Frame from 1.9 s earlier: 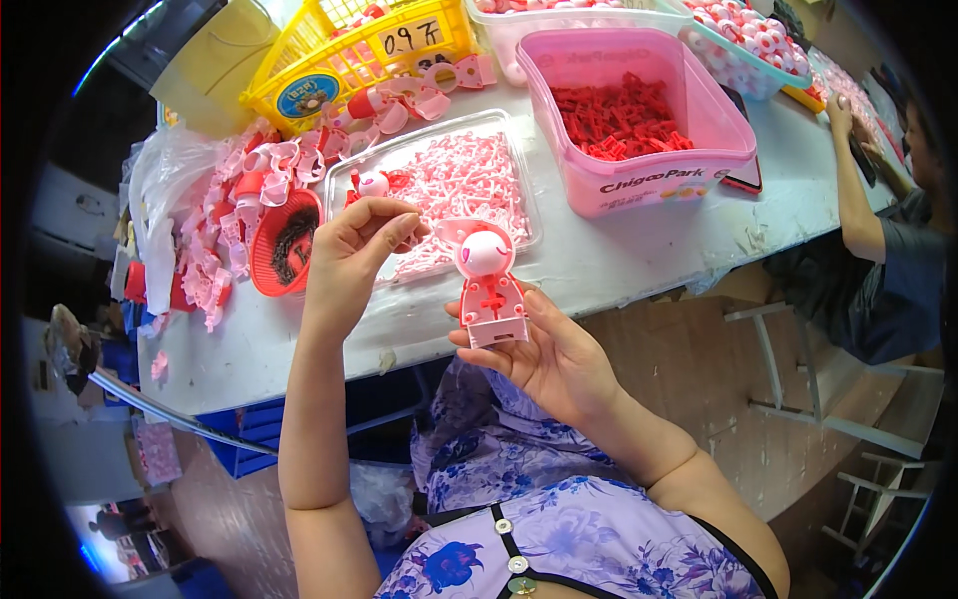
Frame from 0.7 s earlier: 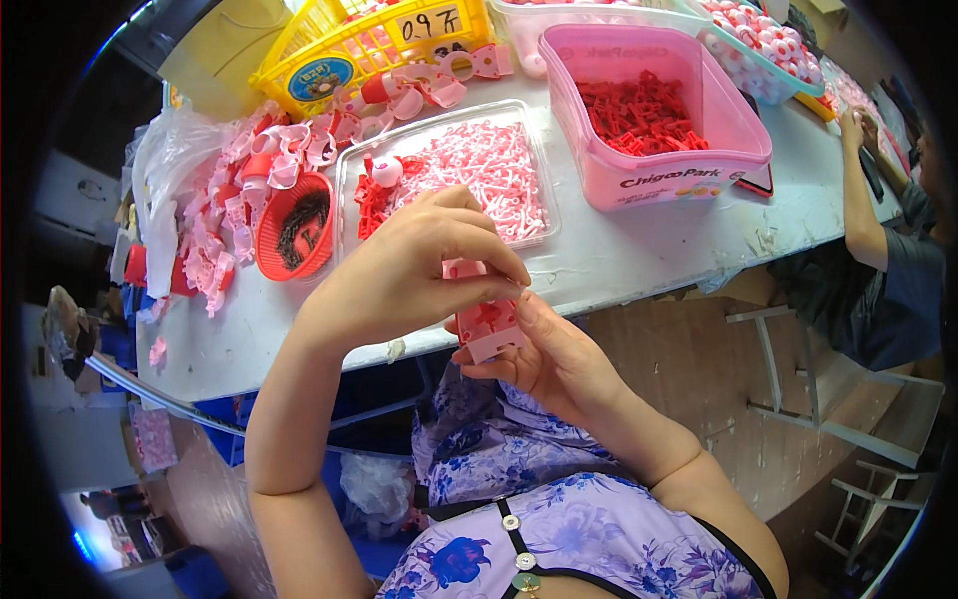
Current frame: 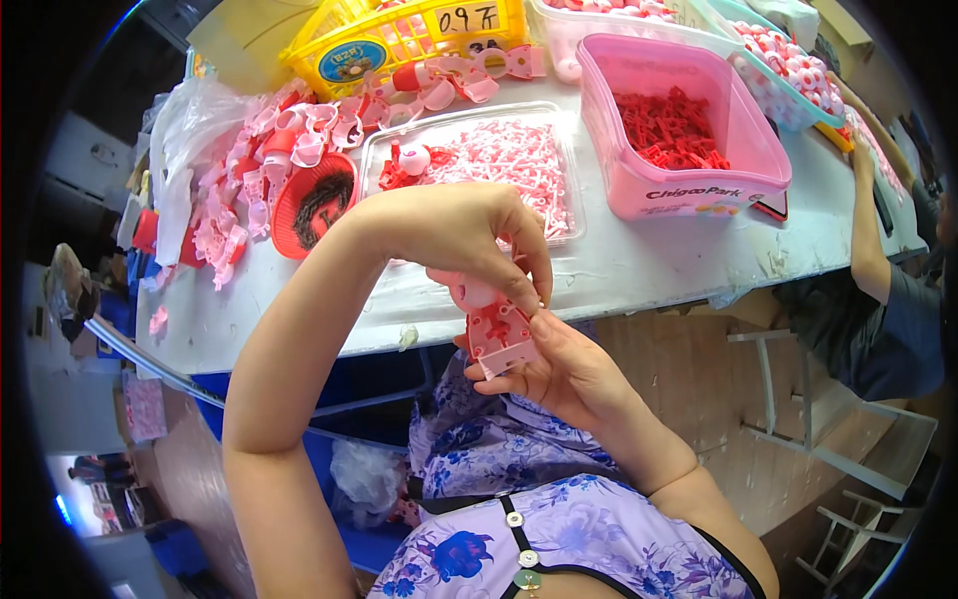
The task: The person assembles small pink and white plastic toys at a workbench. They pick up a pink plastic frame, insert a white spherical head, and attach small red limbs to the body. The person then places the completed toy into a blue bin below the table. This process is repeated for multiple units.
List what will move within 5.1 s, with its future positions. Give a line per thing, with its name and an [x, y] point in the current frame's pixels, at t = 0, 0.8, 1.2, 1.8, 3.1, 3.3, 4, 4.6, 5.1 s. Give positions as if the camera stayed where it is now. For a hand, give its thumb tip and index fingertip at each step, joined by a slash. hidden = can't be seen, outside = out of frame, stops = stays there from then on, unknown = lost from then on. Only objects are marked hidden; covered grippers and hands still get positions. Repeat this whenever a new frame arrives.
pink toy pig half-shell with round inner head: [494, 319] [547, 274] [531, 278] [525, 283] [493, 314] [488, 311] [533, 284] [563, 279] [550, 287]
small pale pink toy arm: [539, 308] [587, 269] [572, 275] [565, 274] [527, 290] [525, 289] [576, 285] [605, 287] [592, 294]
small pale pink toy arm: hidden hidden [454, 208] [474, 261] [460, 320] [456, 319] [491, 285] [522, 279] [510, 287]
left hand: [524, 313]/[538, 302] [452, 209]/[446, 199] [453, 210]/[448, 203] [455, 280]/[457, 267] [440, 348]/[457, 328] [436, 346]/[453, 327] [319, 207]/[318, 188] [335, 205]/[333, 200] [332, 201]/[326, 199]
right hand: [539, 310]/[487, 299] [598, 279]/[532, 268] [580, 283]/[519, 274] [575, 283]/[515, 275] [553, 294]/[484, 315] [549, 295]/[481, 313] [574, 296]/[515, 290] [606, 297]/[541, 284] [592, 306]/[528, 293]

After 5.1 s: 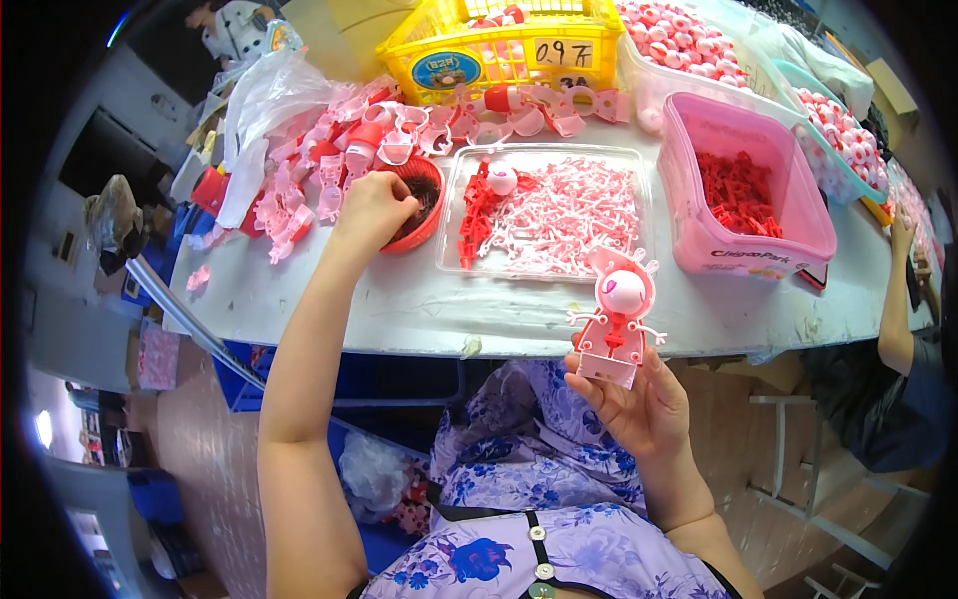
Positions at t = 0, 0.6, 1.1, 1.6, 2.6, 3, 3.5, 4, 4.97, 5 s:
pink toy pig half-shell with round inner head: [617, 322] [558, 314] [553, 321] [571, 317] [576, 313] [576, 316] [540, 314] [517, 284] [529, 283] [529, 282]
pink and red toy pig cover half-shell: [284, 222] [284, 222] [284, 222] [284, 222] [296, 250] [322, 251] [305, 251] [463, 266] [494, 268] [494, 268]
small pale pink toy arm: [653, 334] [590, 326] [578, 339] [601, 329] [608, 328] [610, 331] [572, 332] [518, 316] [511, 307] [511, 307]
small pale pink toy arm: [581, 316] [529, 308] [533, 309] [537, 310] [539, 303] [542, 306] [510, 299] hidden hidden hidden
left hand: [409, 201]/[403, 198] [504, 338]/[530, 320] [533, 341]/[541, 328] [539, 331]/[549, 300] [303, 251]/[313, 241] [326, 253]/[311, 230] [323, 275]/[301, 253] [467, 332]/[434, 260] [474, 320]/[447, 266] [474, 321]/[447, 267]
right hand: [652, 345]/[595, 324] [591, 333]/[541, 312] [574, 349]/[543, 314] [596, 341]/[557, 312] [602, 338]/[555, 311] [606, 342]/[556, 315] [555, 343]/[524, 303] [503, 333]/[508, 274] stops

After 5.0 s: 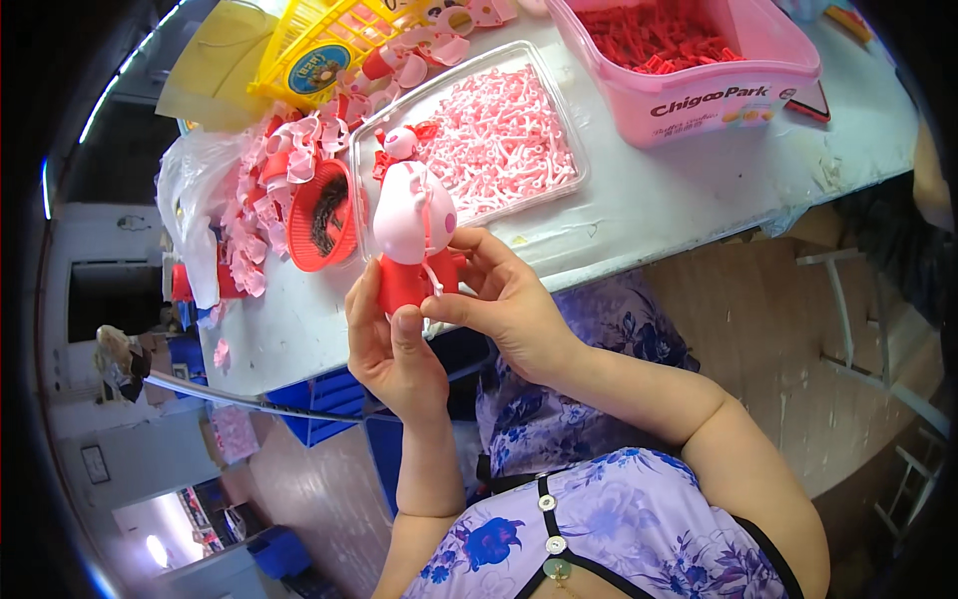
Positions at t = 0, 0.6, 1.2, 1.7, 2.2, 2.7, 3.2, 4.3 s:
pink toy pig half-shell with round inner head: [442, 244] [448, 247] [466, 267] [541, 410] [579, 435] [580, 444] [580, 448] [603, 369]
pink and red toy pig cover half-shell: [403, 246] [413, 248] [441, 267] [537, 399] [577, 425] [580, 434] [579, 437] [602, 371]
small pale pink toy arm: [433, 279] [445, 281] [470, 294] [522, 408] [564, 425] [571, 438] [575, 440] [571, 374]
left hand: [398, 310]/[360, 265] [414, 308]/[377, 265] [466, 305]/[414, 277] [538, 440]/[517, 383] [567, 463]/[569, 413] [574, 471]/[568, 423] [576, 471]/[571, 425] [585, 405]/[595, 371]
right hand: [428, 309]/[428, 237] [438, 309]/[431, 241] [456, 310]/[447, 259] [569, 415]/[546, 358] [598, 436]/[585, 404] [595, 452]/[586, 419] [589, 458]/[586, 424] [605, 371]/[594, 318]

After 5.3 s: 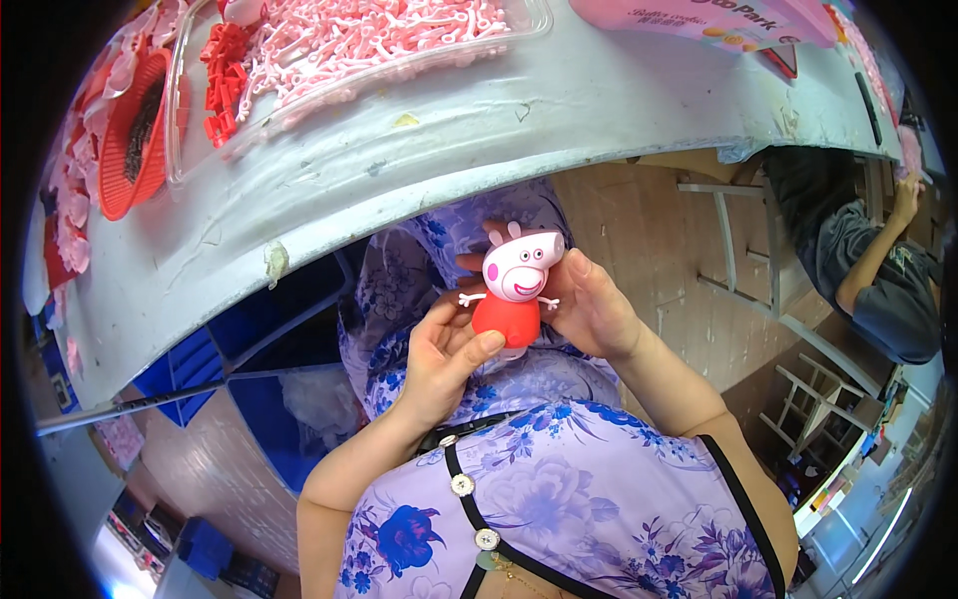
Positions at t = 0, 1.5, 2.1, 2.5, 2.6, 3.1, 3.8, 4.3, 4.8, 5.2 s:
pink toy pig half-shell with round inner head: [512, 291] [509, 310] [503, 328] [482, 349] [483, 348] [470, 361] [478, 375] [473, 361] [468, 375] [475, 375]
pink and red toy pig cover half-shell: [512, 294] [509, 314] [503, 333] [481, 354] [482, 353] [467, 369] [474, 367] [470, 348] [465, 360] [472, 361]
small pale pink toy arm: [470, 298] [471, 322] [467, 340] hidden hidden hidden hidden hidden hidden hidden
small pale pink toy arm: [549, 302] hidden hidden hidden hidden [499, 360] [505, 366] [488, 346] [470, 368] [469, 368]
left hand: [496, 338]/[490, 289] [515, 354]/[495, 307] [511, 378]/[471, 316] [491, 384]/[477, 300] [491, 384]/[478, 302] [464, 393]/[458, 331] [458, 390]/[450, 350] [439, 365]/[435, 329] [463, 386]/[455, 346] [471, 391]/[461, 350]
right hand: [573, 243]/[497, 229] [529, 281]/[500, 262] [512, 322]/[490, 289] [475, 370]/[463, 332] [474, 370]/[463, 331] [456, 388]/[463, 347] [463, 412]/[440, 339] [474, 381]/[459, 307] [494, 395]/[480, 339] [496, 391]/[482, 340]

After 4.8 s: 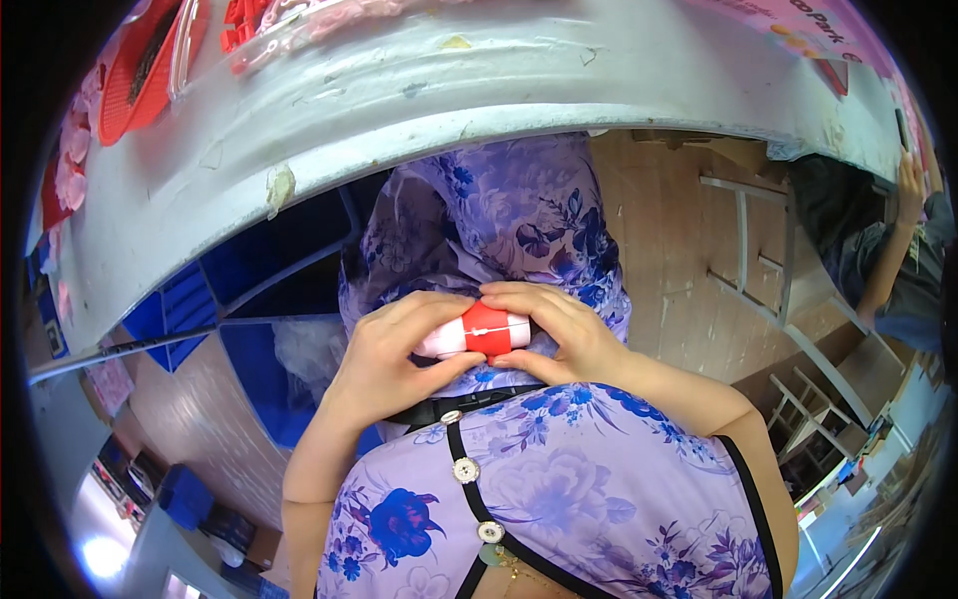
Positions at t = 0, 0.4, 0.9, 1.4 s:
pink toy pig half-shell with round inner head: [476, 338] [483, 339] [464, 317] [492, 311]
pink and red toy pig cover half-shell: [474, 322] [482, 324] [466, 303] [496, 297]
small pale pink toy arm: [479, 331] [477, 331] [482, 299] [513, 291]
left hand: [469, 350]/[466, 305] [476, 356]/[471, 311] [442, 329]/[437, 282] [462, 306]/[469, 274]
right hand: [501, 363]/[495, 300] [503, 359]/[495, 302] [494, 344]/[488, 276] [511, 331]/[505, 271]

